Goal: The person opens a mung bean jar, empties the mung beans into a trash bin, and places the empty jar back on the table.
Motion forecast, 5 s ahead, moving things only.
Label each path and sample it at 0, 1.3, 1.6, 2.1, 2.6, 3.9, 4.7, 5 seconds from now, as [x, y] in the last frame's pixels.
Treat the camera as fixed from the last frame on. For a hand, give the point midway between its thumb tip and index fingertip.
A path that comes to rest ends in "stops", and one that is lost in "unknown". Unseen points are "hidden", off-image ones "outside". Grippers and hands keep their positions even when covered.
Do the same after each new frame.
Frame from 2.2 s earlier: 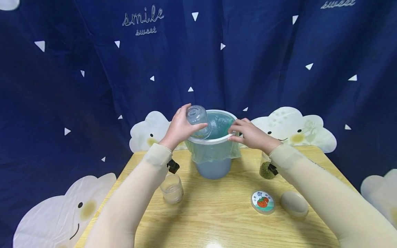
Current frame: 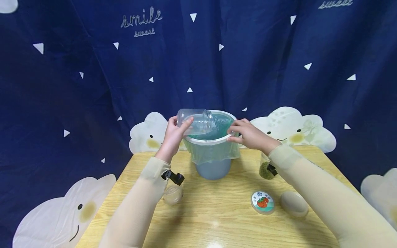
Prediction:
empty clear plastic jar: [195, 122] [189, 137] [190, 142] [193, 152] [192, 163] [194, 170] [194, 178] [195, 181]
left hand: [188, 117] [181, 135] [182, 138] [189, 150] [189, 162] [196, 172] [197, 178] [199, 183]
right hand: [230, 138] [234, 137] [240, 142] [251, 156] [259, 168] [263, 180] [264, 183] [265, 183]

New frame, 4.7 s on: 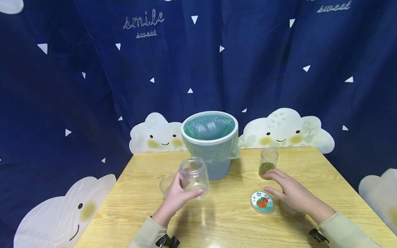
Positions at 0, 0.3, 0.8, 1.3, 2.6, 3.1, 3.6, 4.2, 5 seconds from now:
empty clear plastic jar: [194, 178] [195, 181] [195, 188] [196, 194] [196, 200] stops
left hand: [198, 178] [199, 182] [199, 189] [200, 196] [200, 203] [199, 203] [198, 201] [192, 197] [188, 187]
right hand: [264, 183] [264, 183] [265, 185] [267, 188] [268, 190] stops

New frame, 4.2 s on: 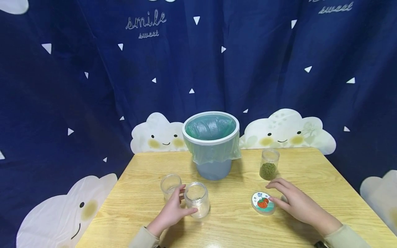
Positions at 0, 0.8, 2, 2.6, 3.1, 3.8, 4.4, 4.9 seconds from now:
clear plastic screw lid: [270, 153] [270, 153] [270, 153] [270, 153] [270, 153] [267, 151] [271, 147] [271, 144]
left hand: [193, 197] [190, 187] [231, 172] [239, 174] [241, 178] [242, 180] [237, 177] [236, 169]
right hand: [269, 193] [271, 191] [262, 159] [264, 151] [263, 150] [264, 154] [266, 149] [265, 145]

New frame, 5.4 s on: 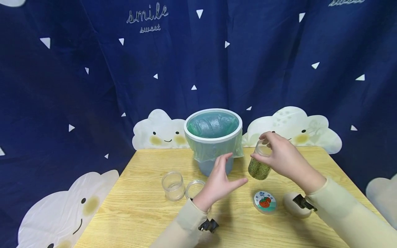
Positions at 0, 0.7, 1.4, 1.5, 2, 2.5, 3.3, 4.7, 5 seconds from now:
clear jar of mung beans: [261, 162] [249, 185] [248, 204] [248, 204] [246, 207] [241, 207] [238, 209] [234, 222] [233, 219]
clear plastic screw lid: [265, 147] [252, 170] [251, 191] [252, 192] [252, 195] [251, 197] [249, 198] [246, 210] [245, 210]
left hand: [241, 166] [247, 184] [255, 205] [256, 207] [253, 210] [244, 211] [240, 215] [235, 231] [234, 226]
right hand: [258, 148] [244, 170] [241, 190] [241, 192] [242, 194] [241, 196] [241, 197] [237, 211] [236, 210]

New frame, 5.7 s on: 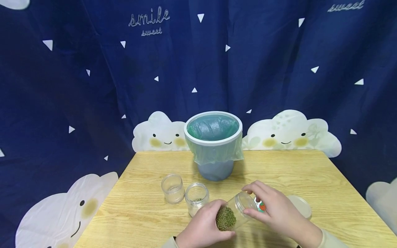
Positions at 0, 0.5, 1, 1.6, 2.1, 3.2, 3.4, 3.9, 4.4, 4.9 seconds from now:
right hand: [243, 200] [240, 202] [239, 208] [240, 211] [242, 198] [243, 202] [244, 205] [248, 209] [245, 200] [244, 201]

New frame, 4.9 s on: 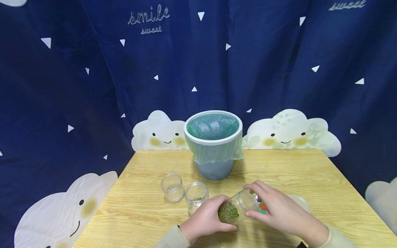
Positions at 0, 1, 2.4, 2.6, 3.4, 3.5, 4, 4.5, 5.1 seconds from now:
clear plastic screw lid: [248, 203] [248, 208] [248, 202] [249, 204] [249, 211] [249, 211] [249, 208] [250, 210] [258, 204]
right hand: [244, 201] [248, 209] [244, 201] [245, 202] [251, 216] [250, 215] [245, 205] [245, 210] [251, 206]

